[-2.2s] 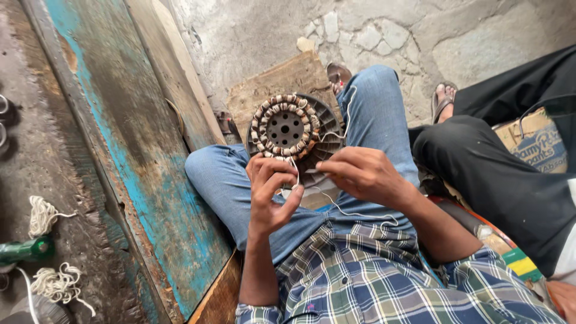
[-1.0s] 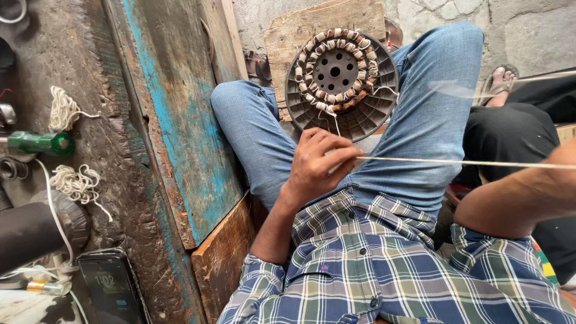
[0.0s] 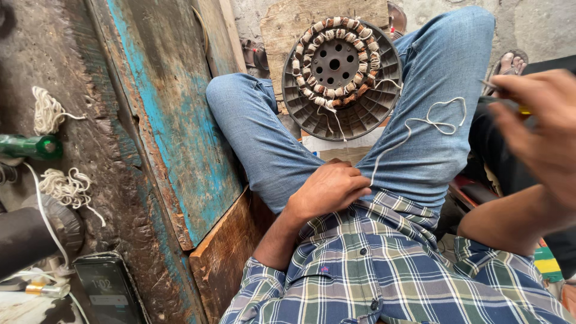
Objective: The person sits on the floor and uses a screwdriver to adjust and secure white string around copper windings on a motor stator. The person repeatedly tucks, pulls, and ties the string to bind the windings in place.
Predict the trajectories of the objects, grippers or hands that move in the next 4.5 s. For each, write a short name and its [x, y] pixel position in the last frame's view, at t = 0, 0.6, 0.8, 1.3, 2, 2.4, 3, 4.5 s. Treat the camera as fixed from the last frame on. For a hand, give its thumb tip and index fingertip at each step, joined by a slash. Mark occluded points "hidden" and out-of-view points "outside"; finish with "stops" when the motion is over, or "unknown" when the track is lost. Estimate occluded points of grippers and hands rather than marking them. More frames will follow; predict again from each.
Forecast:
white binding string: [339, 125] [340, 129] [348, 125] [358, 144] [363, 140] [352, 141] [345, 130] [343, 133]
long white string piece: [423, 121] [437, 119] stops
thin metal screwdriver tool: [489, 85] [355, 148] [372, 143] [396, 155] [395, 141] [383, 155] [374, 141] [364, 155]
left hand: [369, 194]/[367, 186] [386, 215]/[395, 206] [370, 193]/[373, 183] [354, 139]/[356, 127] [353, 140]/[352, 129] [352, 140]/[350, 128] [350, 142]/[345, 134] [345, 145]/[345, 141]
right hand: [476, 109]/[486, 89] [347, 149]/[350, 137] [360, 147]/[360, 137] [363, 154]/[363, 141] [375, 146]/[385, 133] [355, 143]/[360, 132] [355, 139]/[361, 135] [348, 147]/[359, 137]

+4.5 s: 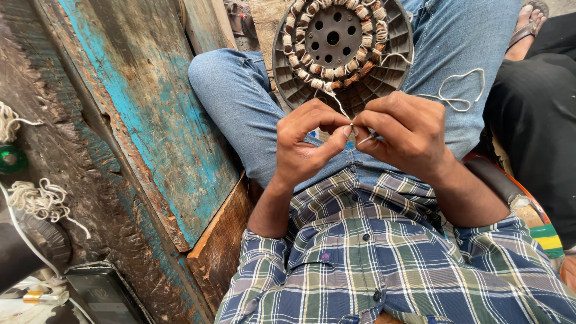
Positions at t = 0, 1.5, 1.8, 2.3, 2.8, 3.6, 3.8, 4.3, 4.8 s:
thin metal screwdriver tool: [367, 138] [370, 122] [367, 123] [361, 128] [356, 138] [355, 124] [354, 130] [360, 126] [361, 117]
left hand: [346, 128]/[346, 123] [343, 122]/[345, 116] [339, 126]/[339, 122] [335, 129]/[332, 127] [334, 128]/[333, 125] [328, 127]/[327, 124] [327, 128]/[326, 125] [336, 124]/[331, 121] [331, 119]/[326, 117]
right hand: [349, 129]/[362, 118] [350, 123]/[360, 116] [347, 124]/[357, 117] [346, 130]/[355, 121] [342, 128]/[347, 121] [345, 125]/[346, 112] [339, 130]/[338, 117] [345, 127]/[344, 115] [354, 117]/[359, 112]

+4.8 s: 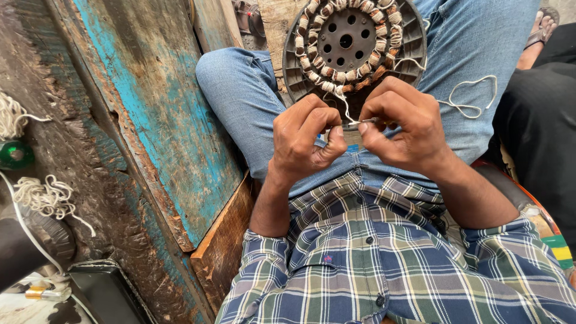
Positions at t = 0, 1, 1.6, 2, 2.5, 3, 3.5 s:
white binding string: [347, 112] [347, 107] [347, 113] [344, 113] [341, 122] [348, 124] [363, 129]
thin metal screwdriver tool: [369, 121] [375, 122] [366, 106] [374, 128] [385, 155] [396, 155] [414, 143]
left hand: [339, 122]/[334, 119] [343, 121]/[340, 116] [342, 127]/[339, 122] [340, 134]/[336, 132] [340, 142]/[339, 137] [345, 127]/[343, 113] [347, 104]/[355, 95]
right hand: [362, 120]/[367, 116] [353, 124]/[352, 109] [354, 109]/[360, 100] [353, 142]/[358, 119] [352, 153]/[354, 146] [360, 157]/[362, 150] [384, 158]/[378, 156]

